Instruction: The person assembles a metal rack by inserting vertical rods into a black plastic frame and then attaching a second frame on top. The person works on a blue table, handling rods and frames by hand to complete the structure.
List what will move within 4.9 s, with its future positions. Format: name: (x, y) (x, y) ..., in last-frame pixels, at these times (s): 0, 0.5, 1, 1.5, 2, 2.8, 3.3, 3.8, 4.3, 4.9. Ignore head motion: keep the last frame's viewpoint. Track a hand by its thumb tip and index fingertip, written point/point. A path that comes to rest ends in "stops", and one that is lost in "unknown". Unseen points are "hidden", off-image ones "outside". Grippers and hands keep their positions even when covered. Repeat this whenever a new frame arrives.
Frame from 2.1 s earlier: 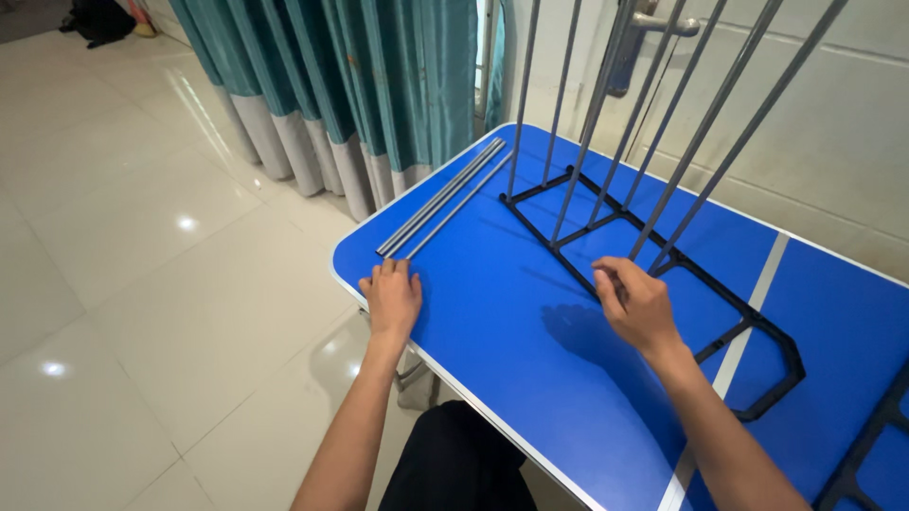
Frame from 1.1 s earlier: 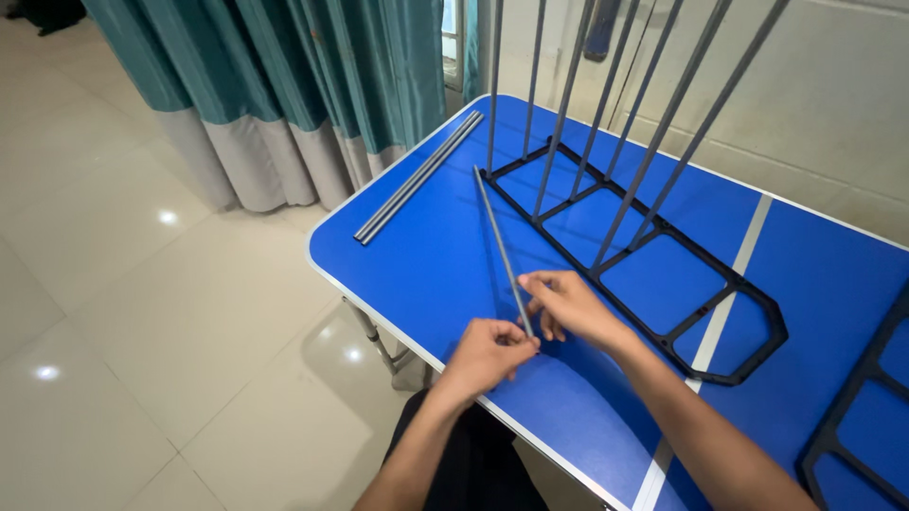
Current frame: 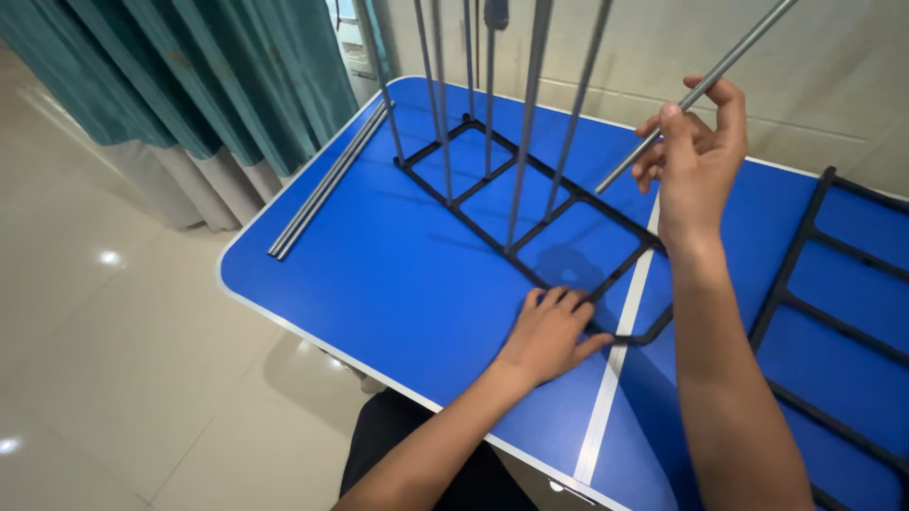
black plastic frame with upright rods: (540, 230) (512, 262) (509, 265) (514, 263) (515, 256) (514, 251) (519, 248) (520, 247) (527, 250) (530, 244)
gray metal rod: (696, 94) (684, 122) (662, 132) (630, 134) (624, 117) (625, 75) (626, 78) (626, 137) stops
left hand: (607, 340)/(588, 311) (538, 302)/(521, 297) (574, 269)/(569, 244) (573, 266)/(568, 247) (572, 261)/(567, 249) (465, 251)/(457, 250) (472, 257)/(455, 253) (473, 254)/(458, 248) (485, 256)/(470, 250) (353, 281)/(336, 252)
right hand: (672, 103)/(688, 80) (627, 164)/(640, 148) (604, 192)/(614, 176) (585, 204)/(593, 183) (577, 210)/(579, 197) (569, 221)/(567, 211) (568, 229)/(569, 218) (536, 238)/(543, 210) (529, 254)/(532, 247) (528, 247)/(530, 237)

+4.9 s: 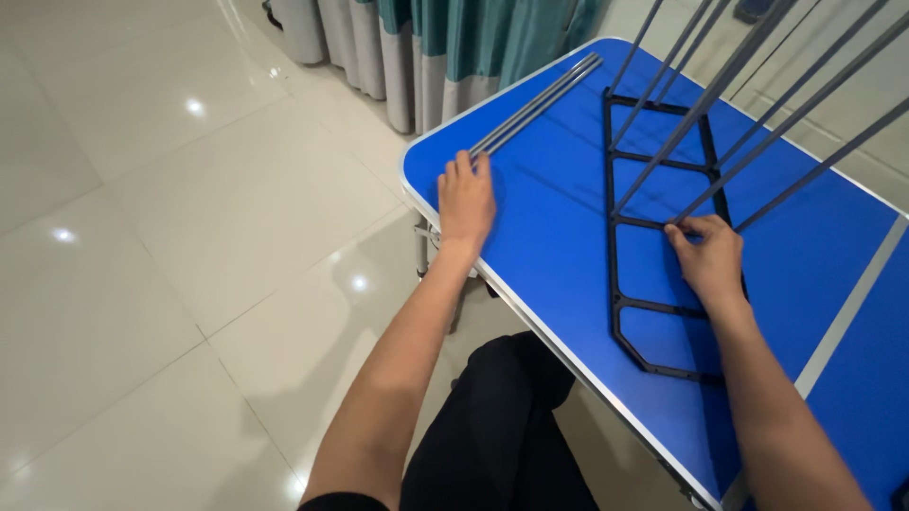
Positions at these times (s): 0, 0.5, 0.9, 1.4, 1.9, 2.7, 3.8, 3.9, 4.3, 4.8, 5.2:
black plastic frame with upright rods: (668, 226) (670, 227) (669, 231) (669, 221) (703, 226) (702, 221) (700, 223) (696, 224) (690, 227) (688, 231) (682, 236)
gray metal rod: (535, 112) (542, 109) (551, 120) (594, 176) (662, 142) (762, 215) (757, 136) (747, 141) (743, 142) (738, 150) (724, 173)
left hand: (485, 190)/(483, 157) (479, 183)/(478, 166) (483, 186)/(484, 178) (565, 265)/(554, 261) (613, 292)/(610, 267) (635, 284)/(639, 272) (630, 289)/(631, 279) (625, 286)/(628, 276) (617, 289)/(615, 280) (612, 288)/(609, 279) (601, 286)/(608, 277)
right hand: (668, 226)/(674, 219) (674, 220)/(681, 216) (670, 221)/(681, 219) (668, 218)/(686, 210) (777, 168)/(749, 196) (689, 249)/(706, 236) (641, 263)/(645, 255) (636, 262)/(639, 255) (634, 265)/(636, 256) (629, 274)/(634, 260) (623, 279)/(635, 262)

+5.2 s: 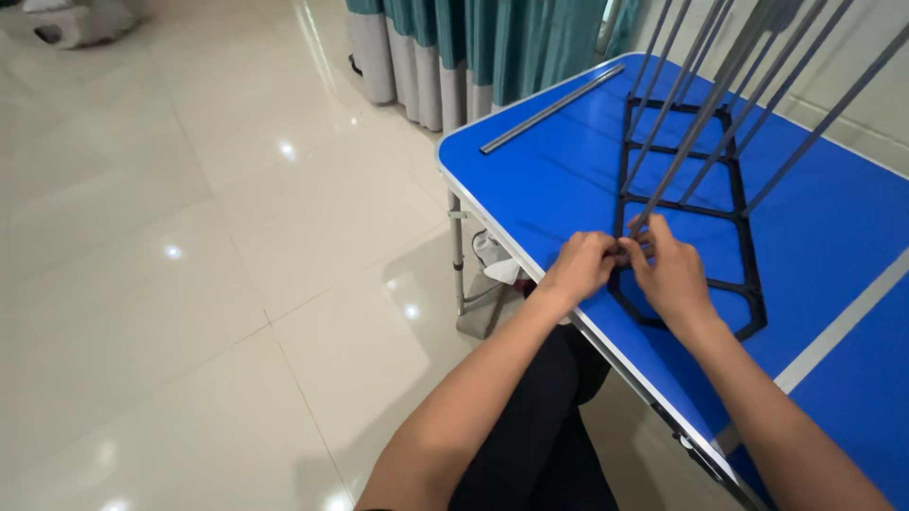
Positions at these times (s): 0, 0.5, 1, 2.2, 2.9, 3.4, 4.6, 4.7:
black plastic frame with upright rods: (682, 207) (694, 197) (686, 184) stops
gray metal rod: (692, 131) (704, 130) (712, 85) (746, 23) stops
gray metal rod: (554, 111) (554, 111) (554, 111) (554, 111) (561, 122) (588, 142) outside (896, 144)
left hand: (611, 256)/(618, 249) (610, 263)/(606, 245) (622, 257)/(626, 233) (497, 169)/(490, 160) (511, 185)/(505, 184) (555, 213)/(552, 205) (667, 253)/(678, 235) (670, 258)/(681, 240)
right hand: (625, 241)/(635, 225) (635, 239)/(648, 215) (631, 238)/(641, 217) (533, 189)/(540, 178) (547, 180)/(551, 180) (553, 182)/(550, 201) (693, 240)/(710, 232) (702, 235)/(717, 229)

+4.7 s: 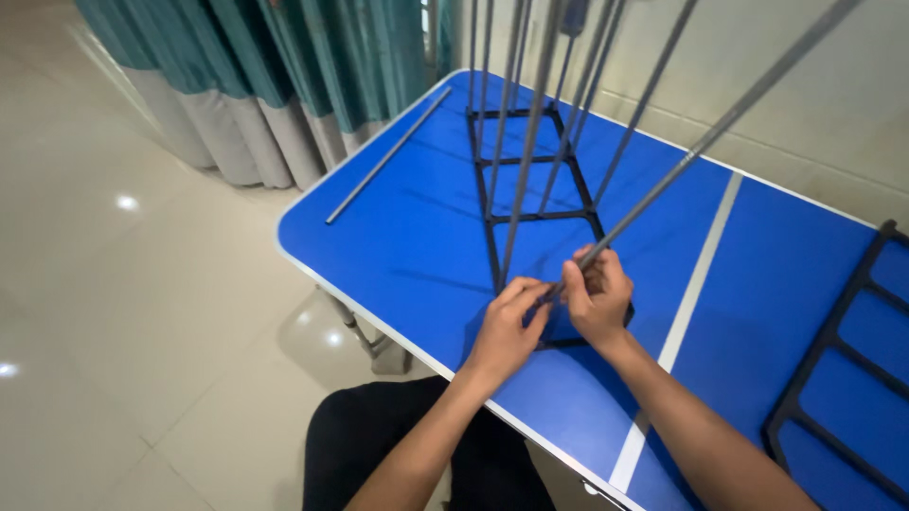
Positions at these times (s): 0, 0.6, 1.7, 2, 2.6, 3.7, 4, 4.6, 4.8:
gray metal rod: (696, 152) (660, 171) (626, 153) (621, 150) (629, 135) (622, 121) (611, 161) stops
gray metal rod: (389, 156) (389, 156) (389, 156) (389, 156) (389, 156) (389, 156) (389, 156) (379, 172) (379, 176)
left hand: (547, 303)/(552, 283) (546, 294)/(553, 275) (553, 296)/(555, 277) (557, 293)/(556, 280) (553, 289)/(555, 278) (559, 282)/(559, 274) (490, 294)/(489, 292) (346, 250)/(342, 241) (345, 254)/(342, 248)
right hand: (569, 264)/(579, 256) (580, 242)/(588, 244) (560, 252)/(573, 253) (556, 254)/(569, 254) (556, 258)/(571, 257) (554, 258)/(567, 251) (604, 246)/(603, 234) (398, 291)/(401, 282) (408, 276)/(407, 273)

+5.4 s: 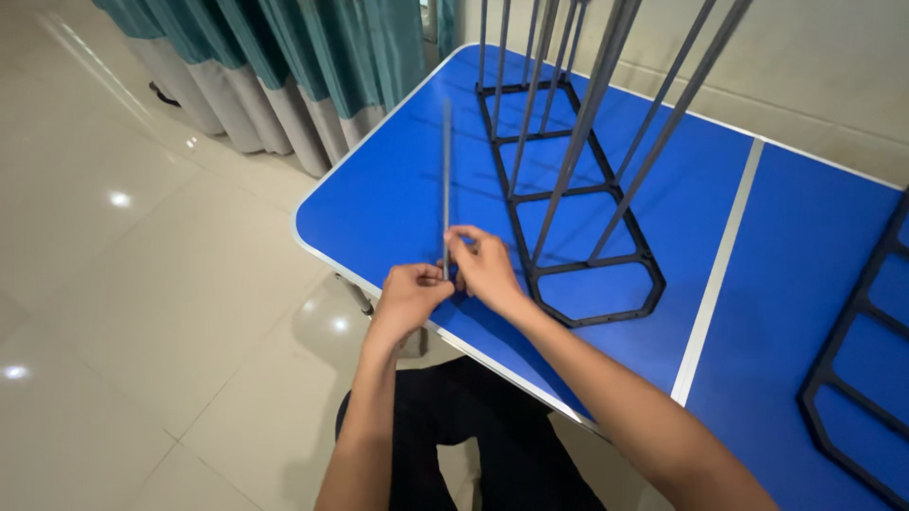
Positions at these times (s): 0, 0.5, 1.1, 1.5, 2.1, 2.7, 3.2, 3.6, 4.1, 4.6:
black plastic frame with upright rods: (562, 193) (562, 193) (579, 175) (574, 184) (573, 180) (580, 181) (577, 182) (571, 181) (577, 177) (568, 173)
gray metal rod: (446, 192) (472, 139) outside (877, 147) (834, 116) (812, 79) (821, 69) (832, 71) (865, 46) (864, 35)
left hand: (449, 285)/(446, 283) (492, 297)/(487, 269) (650, 262)/(657, 240) (639, 262)/(644, 242) (635, 259)/(649, 240) (646, 243)/(651, 232) (605, 243)/(594, 230) (598, 241)/(587, 230) (539, 239)/(524, 223) (531, 246)/(523, 237)
right hand: (448, 237)/(449, 231) (477, 251)/(472, 218) (714, 201)/(736, 201) (688, 217)/(704, 215) (670, 215)/(676, 216) (656, 216)/(664, 216) (655, 218)/(663, 216) (651, 217)/(660, 214) (654, 217)/(662, 215) (646, 218)/(655, 220)

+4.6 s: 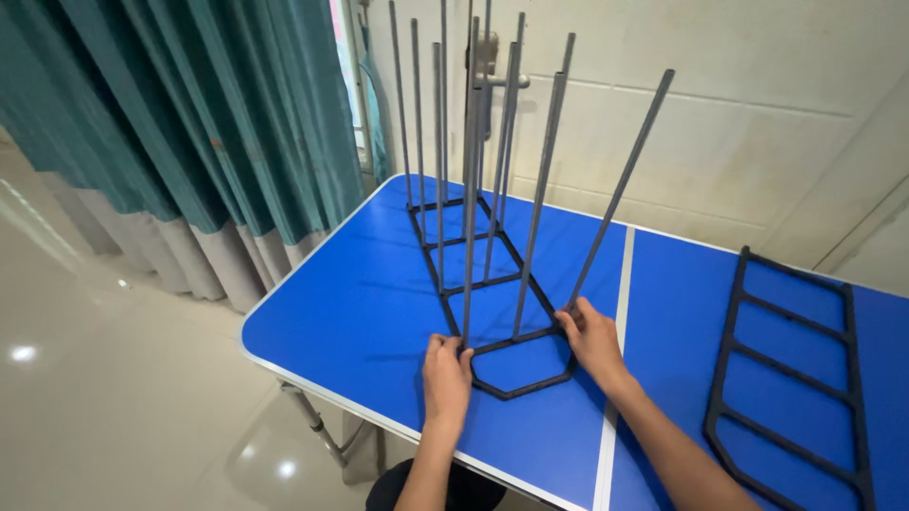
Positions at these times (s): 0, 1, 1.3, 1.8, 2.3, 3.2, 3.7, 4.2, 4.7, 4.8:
black plastic frame with upright rods: (486, 284) (476, 297) (477, 298) (492, 297) (472, 305) stops
black plastic ladder frame: (790, 372) (790, 372) (773, 380) (756, 251) (699, 44) (591, 37) outside outside (483, 12) (477, 15)
gray metal rod: (619, 192) (606, 246) stops
left hand: (467, 350)/(459, 342) (491, 412)/(448, 387) (491, 415)/(474, 406) (495, 418)/(479, 409) (502, 287)/(505, 251) (492, 130)/(479, 104) (366, 34)/(355, 5) (358, 61)/(358, 30) (358, 85)/(381, 52) (357, 77)/(380, 46)
right hand: (559, 313)/(567, 314) (675, 411)/(710, 386) (674, 429)/(693, 403) (781, 351)/(803, 320) (705, 213)/(706, 175) (644, 230)/(695, 164) (643, 42)/(648, 6) (613, 32)/(611, 6) (637, 57)/(617, 21) (626, 72)/(606, 37)

